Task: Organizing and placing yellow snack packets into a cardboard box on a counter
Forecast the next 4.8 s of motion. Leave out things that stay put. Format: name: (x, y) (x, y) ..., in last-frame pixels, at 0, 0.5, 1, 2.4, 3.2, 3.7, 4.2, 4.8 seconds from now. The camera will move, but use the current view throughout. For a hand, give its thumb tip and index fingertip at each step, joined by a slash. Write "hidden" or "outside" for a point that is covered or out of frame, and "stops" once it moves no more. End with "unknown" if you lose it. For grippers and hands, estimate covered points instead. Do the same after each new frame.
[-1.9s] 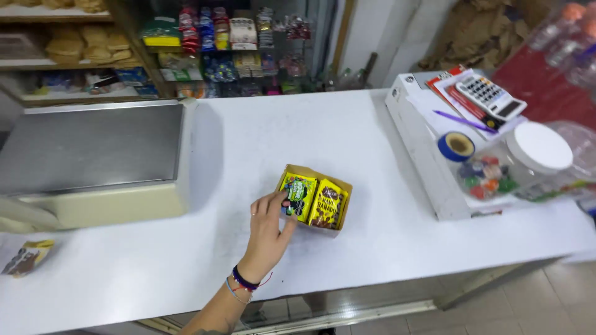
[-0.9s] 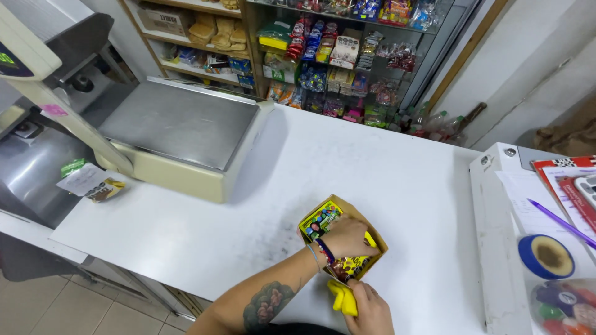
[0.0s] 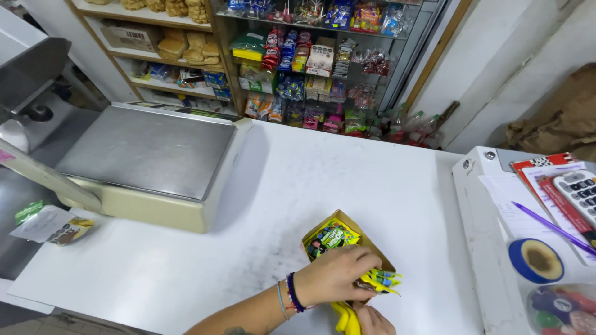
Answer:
open cardboard box: (348, 253) (359, 251) (362, 250) (412, 249) (397, 230) (391, 228) stops
yellow cleaning cloth: (347, 319) (363, 311) (354, 315) outside (436, 311) (414, 315) (393, 318) (396, 312)
yellow packet stack with brown peanut packet on top: (377, 278) (281, 251) (294, 222) stops
stack of yellow-green candy packets: (330, 239) (330, 239) (349, 231) (256, 236) (271, 235) stops
yellow-green candy packet: hidden hidden hidden hidden (213, 219) (213, 219) (235, 248) (239, 274)
left hand: (372, 293)/(375, 268) (283, 238)/(271, 227) (361, 263)/(355, 222) (268, 253)/(259, 217) (295, 258)/(316, 245) (227, 256)/(227, 237) (251, 272)/(248, 262) (235, 272)/(226, 268)
right hand: (347, 308)/(353, 300) (363, 316)/(374, 298) (358, 309)/(365, 302) (450, 306)/(434, 311) (441, 290)/(433, 315) unknown

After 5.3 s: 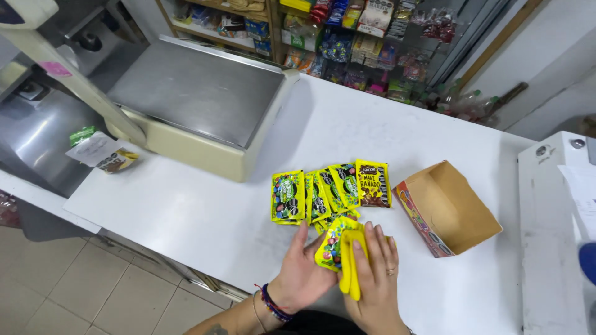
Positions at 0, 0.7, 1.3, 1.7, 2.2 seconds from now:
yellow cleaning cloth: (351, 263) (355, 269) (378, 293) (386, 282) (386, 296)
yellow-green candy packet: (335, 244) (325, 276) (365, 272) (377, 263) (380, 258)
left hand: (307, 222)/(353, 221) (324, 249)/(355, 253) (359, 250)/(366, 240) (394, 274)/(389, 234) (401, 268)/(391, 243)
right hand: (348, 275)/(355, 244) (328, 292)/(326, 259) (385, 272)/(374, 257) (411, 262)/(376, 241) (411, 273)/(383, 260)

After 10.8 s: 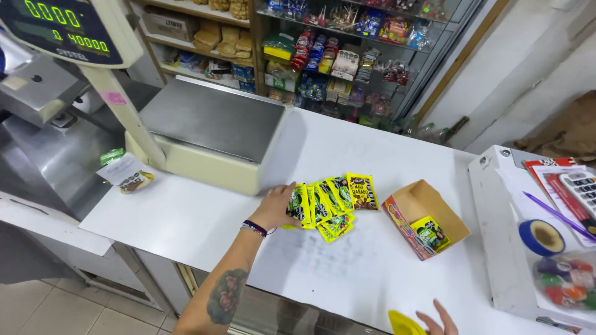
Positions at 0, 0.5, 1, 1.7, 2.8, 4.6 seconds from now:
open cardboard box: (425, 220) (369, 234) (304, 250) (250, 242) stops
yellow cleaning cloth: (405, 324) (370, 307) (333, 289) outside hidden (316, 269)
yellow-green candy packet: (296, 205) (274, 239) (215, 323) outside outside (251, 222)
left hand: (305, 223)/(295, 184) (275, 232)/(267, 226) (203, 329)/(207, 305) outside/(249, 319) outside/(238, 315) (262, 210)/(263, 200)

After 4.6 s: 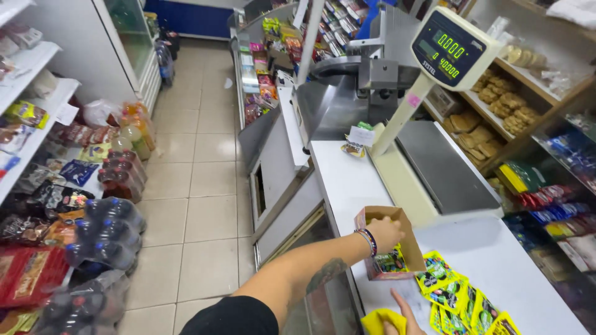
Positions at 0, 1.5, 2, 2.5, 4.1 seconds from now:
yellow cleaning cloth: (382, 323) hidden outside outside (389, 253)
yellow-green candy packet: (384, 234) (374, 214) stops
yellow-green candy packet: (432, 272) (431, 272) (425, 316) (368, 284) (392, 237)
left hand: (391, 241)/(397, 238) (432, 285)/(438, 283) outside/(433, 331) (384, 294)/(383, 252) (384, 236)/(404, 252)

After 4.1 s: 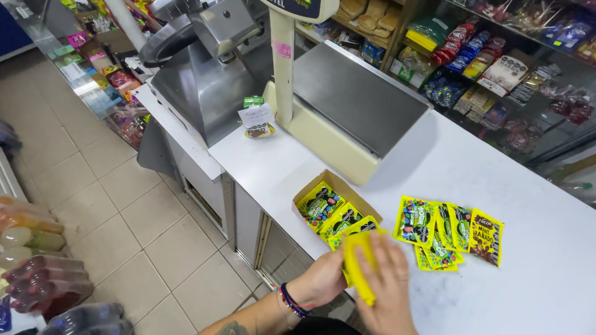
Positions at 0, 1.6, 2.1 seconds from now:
yellow cleaning cloth: (360, 265) hidden (388, 271)
yellow-green candy packet: (354, 235) (360, 225) (360, 225)
yellow-green candy packet: (415, 221) (430, 219) (380, 270)
left hand: (345, 237)/(372, 233) (412, 222)/(413, 216) (398, 275)/(379, 239)

